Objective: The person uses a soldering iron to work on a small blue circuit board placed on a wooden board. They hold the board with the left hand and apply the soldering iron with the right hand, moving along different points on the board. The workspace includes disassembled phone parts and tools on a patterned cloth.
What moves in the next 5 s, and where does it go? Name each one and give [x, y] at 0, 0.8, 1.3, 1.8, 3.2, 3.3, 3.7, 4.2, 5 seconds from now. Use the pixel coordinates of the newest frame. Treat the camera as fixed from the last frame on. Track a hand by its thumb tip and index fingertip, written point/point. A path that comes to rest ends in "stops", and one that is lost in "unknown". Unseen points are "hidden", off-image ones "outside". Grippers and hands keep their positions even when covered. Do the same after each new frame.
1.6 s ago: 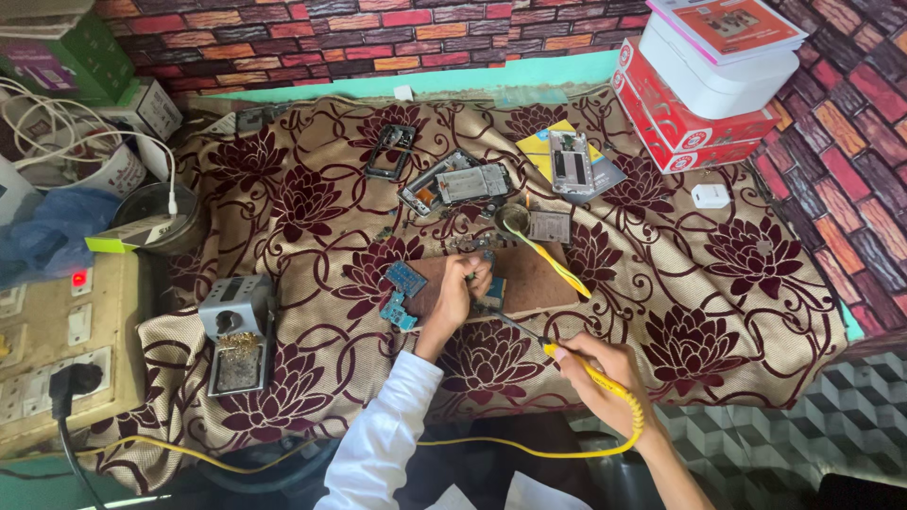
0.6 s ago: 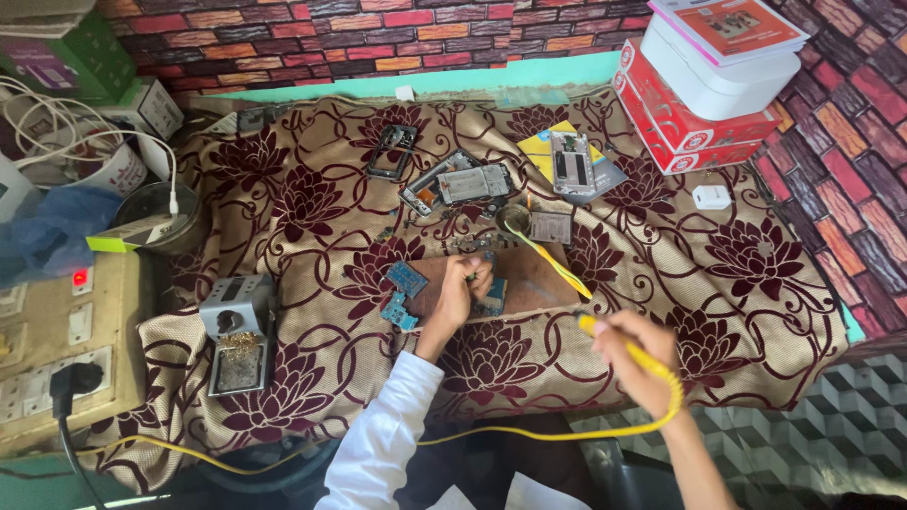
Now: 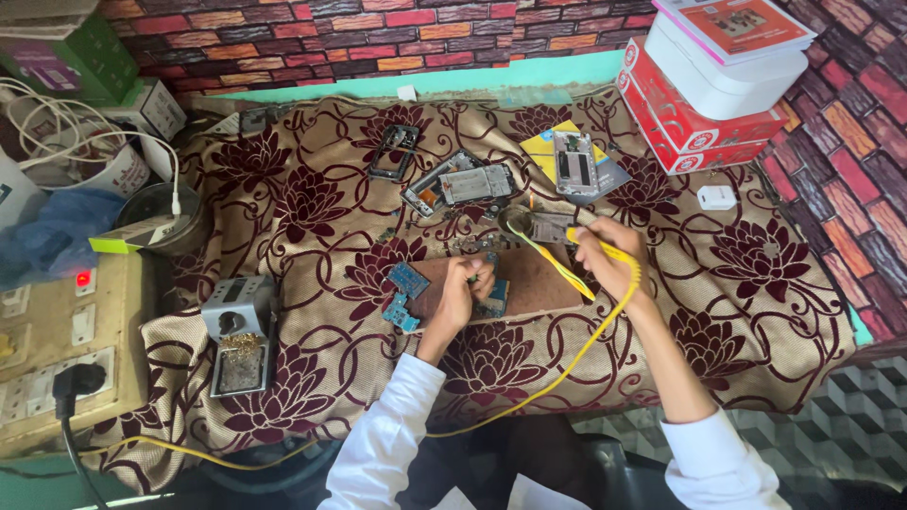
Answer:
yellow soldering iron: [584, 238] [594, 347] [569, 362] [566, 367] [564, 371] [561, 371] [558, 373] [548, 383] [548, 378]
right hand: [579, 231]/[579, 243] [596, 348]/[592, 351] [567, 361]/[563, 364] [565, 369]/[563, 369] [564, 373]/[562, 375] [560, 371]/[559, 372] [557, 374]/[557, 371] [546, 384]/[549, 379] [544, 378]/[546, 379]

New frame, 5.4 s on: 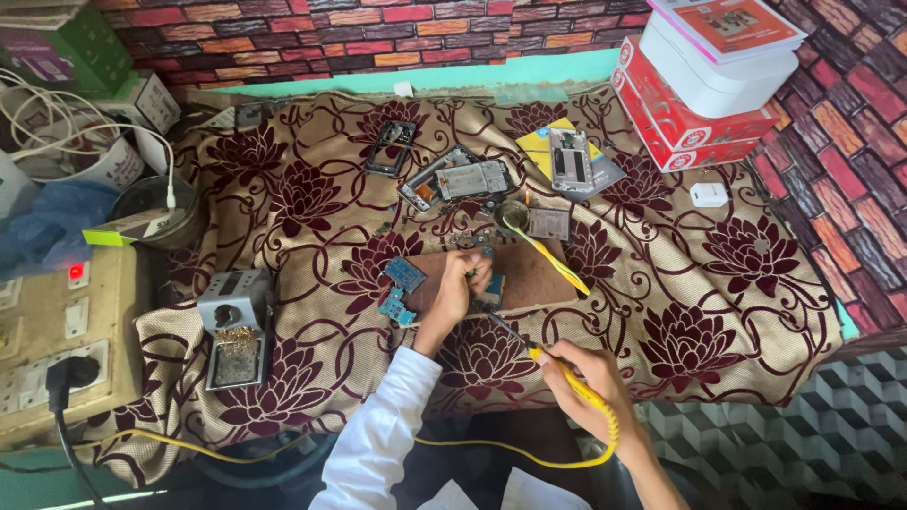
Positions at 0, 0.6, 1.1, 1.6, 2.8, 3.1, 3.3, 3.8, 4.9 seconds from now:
yellow soldering iron: [546, 363] [544, 346] [544, 343] [544, 356] [552, 341] [552, 341] [551, 339] [548, 341] [558, 321]
right hand: [544, 363]/[549, 369] [537, 349]/[544, 353] [539, 345]/[548, 356] [536, 356]/[544, 359] [548, 349]/[554, 344] [551, 341]/[559, 349] [551, 341]/[563, 352] [548, 340]/[561, 355] [558, 318]/[570, 335]

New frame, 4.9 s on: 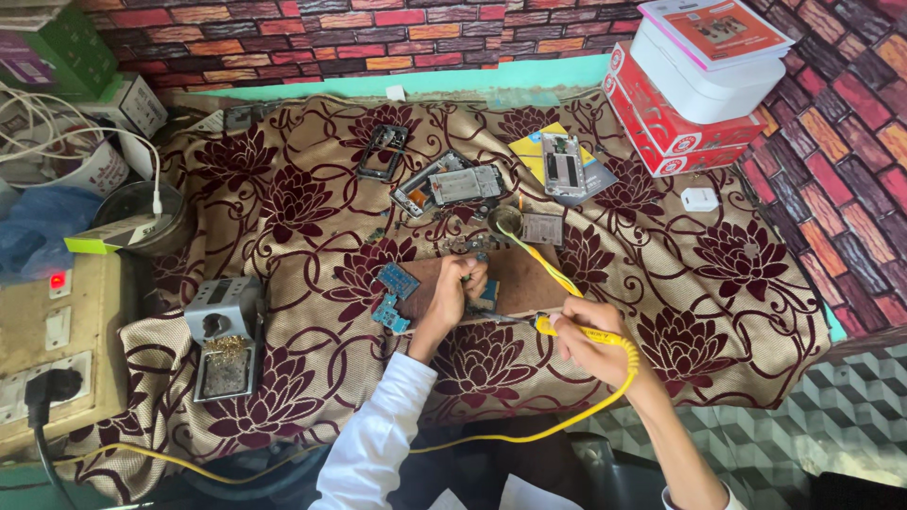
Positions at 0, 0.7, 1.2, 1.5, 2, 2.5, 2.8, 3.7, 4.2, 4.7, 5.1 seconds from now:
yellow soldering iron: [554, 327] [550, 327] [555, 328] [554, 315] [555, 311] [562, 311] [561, 318] [563, 330] [577, 330] stops
long blue circuit board: [485, 293] [485, 293] [485, 293] [485, 293] [485, 293] [485, 293] [485, 293] [485, 293] [507, 281] [501, 289] [489, 298]
small green screwdriver with white cap: [463, 280] [464, 279] [463, 279] [463, 279] [464, 279] [464, 279] [465, 279] [456, 251] [467, 276] [473, 264] [465, 277]
left hand: [471, 259]/[461, 282] [468, 257]/[461, 281] [469, 256]/[461, 281] [469, 257]/[460, 282] [470, 258]/[462, 283] [470, 258]/[461, 283] [471, 258]/[462, 282] [456, 231]/[453, 262] [470, 255]/[463, 280] [477, 243]/[469, 269] [466, 256]/[459, 283]
right hand: [555, 324]/[567, 341] [546, 328]/[563, 342] [552, 335]/[566, 340] [555, 317]/[570, 329] [553, 315]/[561, 323] [564, 307]/[576, 321] [561, 321]/[569, 329] [567, 335]/[571, 342] [579, 333]/[583, 343] stops

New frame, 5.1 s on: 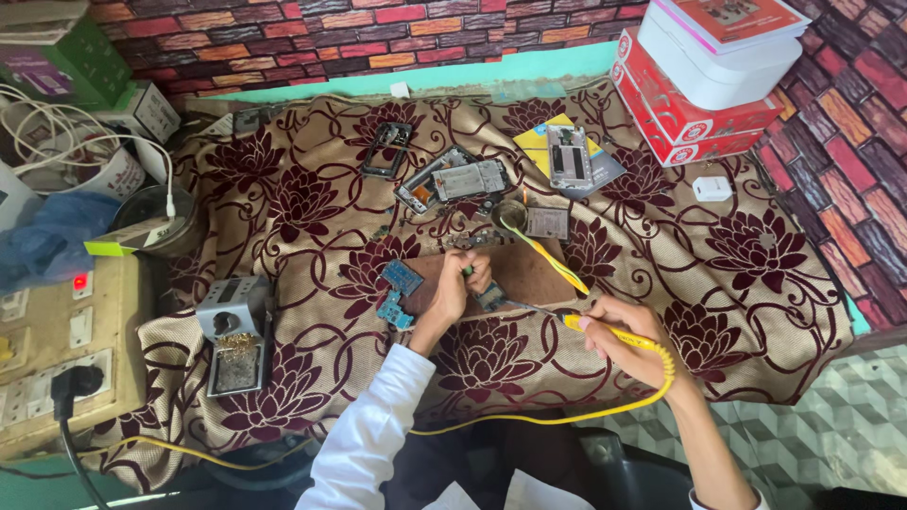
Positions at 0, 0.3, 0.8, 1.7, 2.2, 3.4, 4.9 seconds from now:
yellow soldering iron: [582, 324] [577, 330] [577, 316] [558, 272] [538, 240] [570, 258] [549, 268]
small green screwdriver with white cap: [468, 271] [465, 269] [467, 271] [467, 273] [466, 270] [475, 260] [486, 260]
left hand: [468, 250]/[462, 277] [465, 249]/[461, 276] [468, 251]/[463, 278] [470, 252]/[463, 278] [469, 248]/[462, 276] [478, 238]/[474, 265] [487, 242]/[484, 270]
right hand: [584, 327]/[589, 337] [580, 334]/[584, 343] [579, 317]/[586, 330] [558, 266]/[569, 280] [532, 233]/[546, 240] [572, 247]/[587, 265] [541, 257]/[550, 270]

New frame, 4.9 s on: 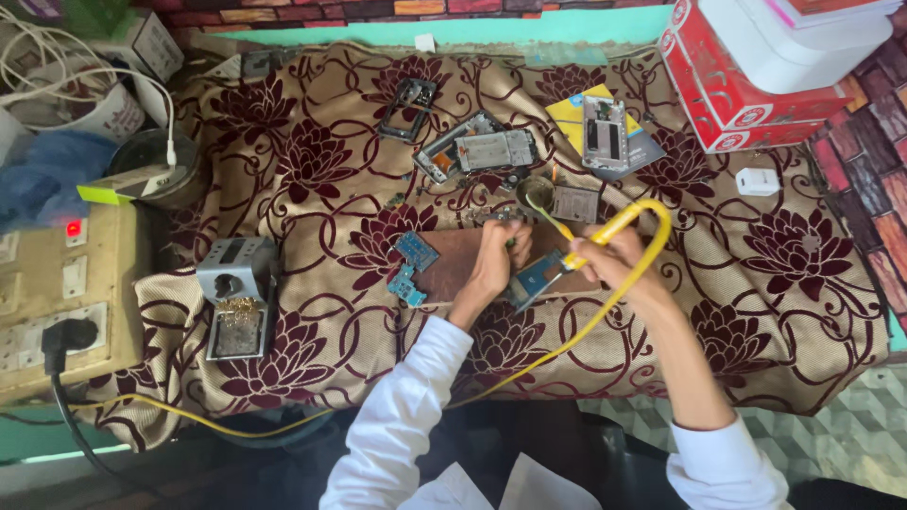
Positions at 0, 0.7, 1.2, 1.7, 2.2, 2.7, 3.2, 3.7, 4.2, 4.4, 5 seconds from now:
yellow soldering iron: [578, 258] [619, 254] [644, 269] [631, 303] [625, 298] [627, 320] [617, 328] [590, 349] [585, 353] stops
long blue circuit board: [536, 278] [532, 279] [534, 277] [535, 276] [522, 286] [520, 290] [522, 292] [516, 299] [507, 300] [508, 296] [509, 288]
small green screwdriver with white cap: [510, 242] [521, 258] [524, 242] [515, 252] [509, 264] [512, 267] [512, 266] [513, 271] [505, 264] [520, 274] [494, 330]
left hand: [514, 224]/[506, 253] [531, 239]/[512, 262] [531, 219]/[520, 245] [519, 229]/[509, 258] [512, 245]/[506, 272] [517, 245]/[508, 273] [518, 245]/[507, 272] [518, 248]/[508, 274] [510, 241]/[502, 270] [538, 273]/[530, 268] [491, 326]/[495, 290]
right hand: [571, 245]/[579, 260] [624, 245]/[621, 258] [653, 258]/[646, 268] [634, 299]/[627, 302] [627, 292]/[619, 294] [628, 316]/[621, 312] [615, 322]/[611, 316] [585, 336]/[595, 355] [580, 343]/[593, 362] stops

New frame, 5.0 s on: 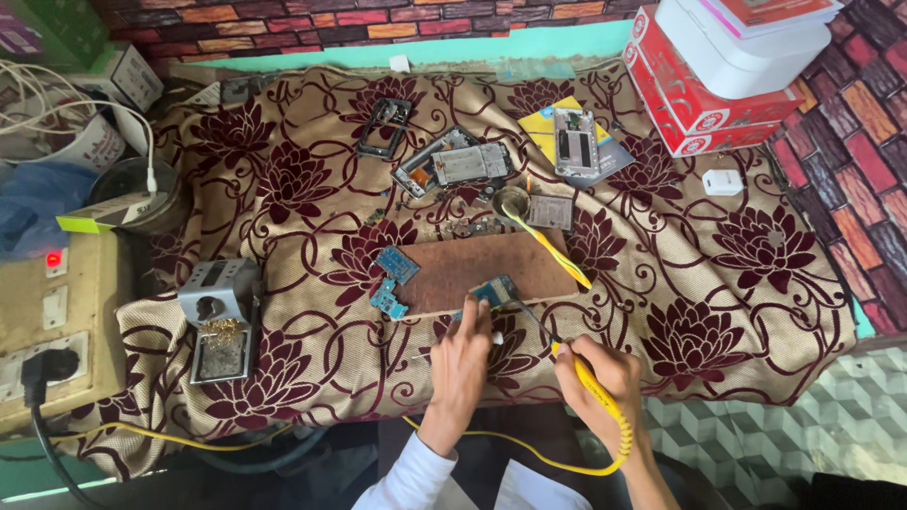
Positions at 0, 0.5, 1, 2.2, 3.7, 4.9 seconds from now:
small green screwdriver with white cap: [478, 339] [477, 345] [476, 344] [450, 326] [433, 292] [447, 290]
left hand: [475, 335]/[477, 299] [471, 338]/[478, 299] [474, 334]/[480, 302] [481, 308]/[460, 298] [460, 292]/[454, 277] [480, 332]/[481, 315]

